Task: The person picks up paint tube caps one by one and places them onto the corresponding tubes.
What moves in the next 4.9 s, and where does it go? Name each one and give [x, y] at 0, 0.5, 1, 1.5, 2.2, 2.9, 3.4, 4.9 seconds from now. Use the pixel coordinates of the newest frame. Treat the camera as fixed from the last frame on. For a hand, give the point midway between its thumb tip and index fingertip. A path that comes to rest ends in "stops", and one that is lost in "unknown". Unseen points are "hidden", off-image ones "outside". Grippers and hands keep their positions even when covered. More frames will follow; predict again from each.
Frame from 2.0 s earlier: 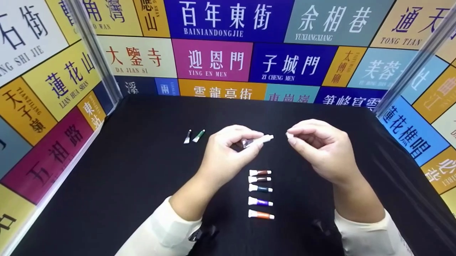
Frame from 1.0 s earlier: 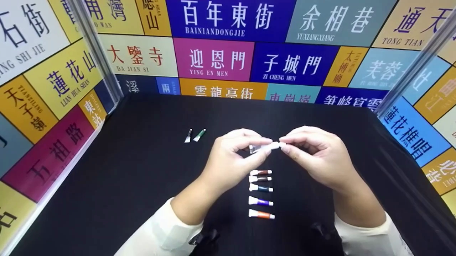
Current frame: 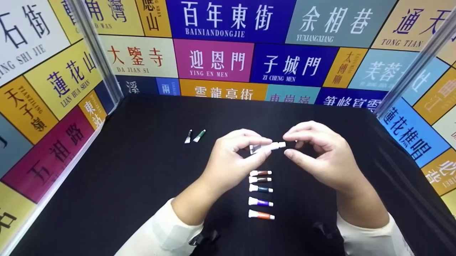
white paint tube: [265, 147] [265, 148] [266, 149] [266, 148] [266, 149] [268, 142] [265, 141] [260, 165]
small white cap: [283, 144] [282, 146] [282, 147] [283, 146] [282, 146] [283, 139] [278, 137] [268, 165]
left hand: [274, 144] [275, 144] [276, 145] [277, 145] [276, 145] [270, 141] [267, 139] [259, 162]
right hand: [290, 144] [286, 145] [288, 144] [287, 145] [285, 144] [287, 137] [295, 129] [306, 125]

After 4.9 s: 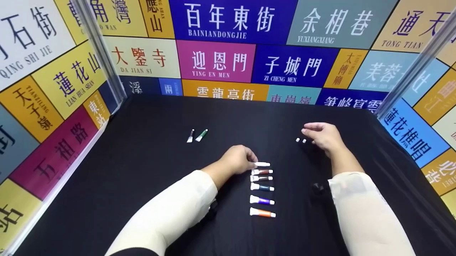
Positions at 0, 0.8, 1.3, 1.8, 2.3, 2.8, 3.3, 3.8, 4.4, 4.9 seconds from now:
green paint tube: [202, 135] [202, 135] [202, 135] [202, 135] [202, 135] [205, 133] [207, 132] [216, 129] [225, 129] [246, 130]
small white cap: [304, 141] [304, 140] [305, 140] [304, 136] [295, 135] [291, 135] [291, 132] [288, 133] stops
left hand: [260, 161] [260, 160] [253, 148] [229, 132] [212, 128] [207, 133] [209, 132] [219, 129] [230, 129] [251, 131]
right hand: [307, 125] [306, 137] [308, 136] [306, 132] [298, 132] [293, 132] [293, 129] [291, 129] stops

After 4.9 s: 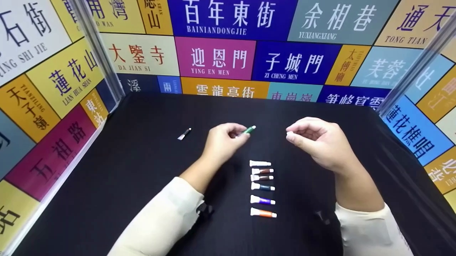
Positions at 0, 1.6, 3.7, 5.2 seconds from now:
green paint tube: [247, 132] [267, 139] [271, 146] [271, 147]
small white cap: [289, 134] hidden [289, 142] [286, 143]
left hand: [252, 130] [273, 137] [279, 142] [279, 143]

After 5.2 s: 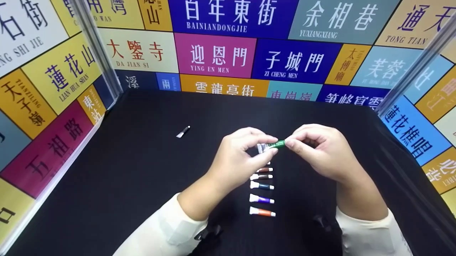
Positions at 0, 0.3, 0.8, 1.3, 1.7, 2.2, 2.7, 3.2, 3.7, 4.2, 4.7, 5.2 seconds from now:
green paint tube: [273, 146] [271, 145] [270, 140] [267, 141] [263, 147] [257, 148] [258, 154] stops
small white cap: [287, 142] [285, 142] [284, 136] [279, 139] [273, 146] [265, 148] [266, 154] stops
small white cap: [298, 137] [298, 137] [298, 137] [298, 137] [298, 137] [298, 137] [298, 137] [296, 137] [296, 137] [287, 134] [279, 136] [269, 144]
left hand: [280, 142] [278, 141] [273, 137] [267, 139] [263, 145] [258, 148] [259, 151] [259, 152] [259, 152] [255, 145] [237, 127] [209, 118]
right hand: [292, 142] [290, 141] [289, 135] [296, 122] [293, 123] [298, 129] [302, 129] [301, 132] [300, 134] [290, 131] [281, 133] [271, 141]

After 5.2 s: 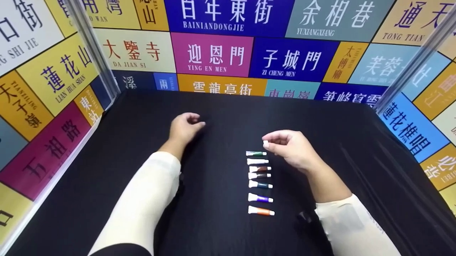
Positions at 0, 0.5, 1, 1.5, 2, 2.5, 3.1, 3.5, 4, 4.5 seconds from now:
black paint tube: [182, 131] [183, 130] [184, 129] [190, 122] [212, 116] [232, 124] [248, 131] [251, 135] [253, 139] [254, 141]
small white cap: [266, 143] [264, 145] [264, 146] [264, 146] [270, 146] [282, 140] [290, 134] [286, 133] [278, 137] [274, 139]
left hand: [206, 117] [188, 123] [190, 128] [197, 121] [220, 114] [244, 119] [261, 127] [264, 131] [267, 135] [268, 137]
right hand: [268, 140] [267, 142] [267, 143] [267, 144] [273, 143] [286, 138] [295, 132] [292, 130] [283, 134] [279, 137]

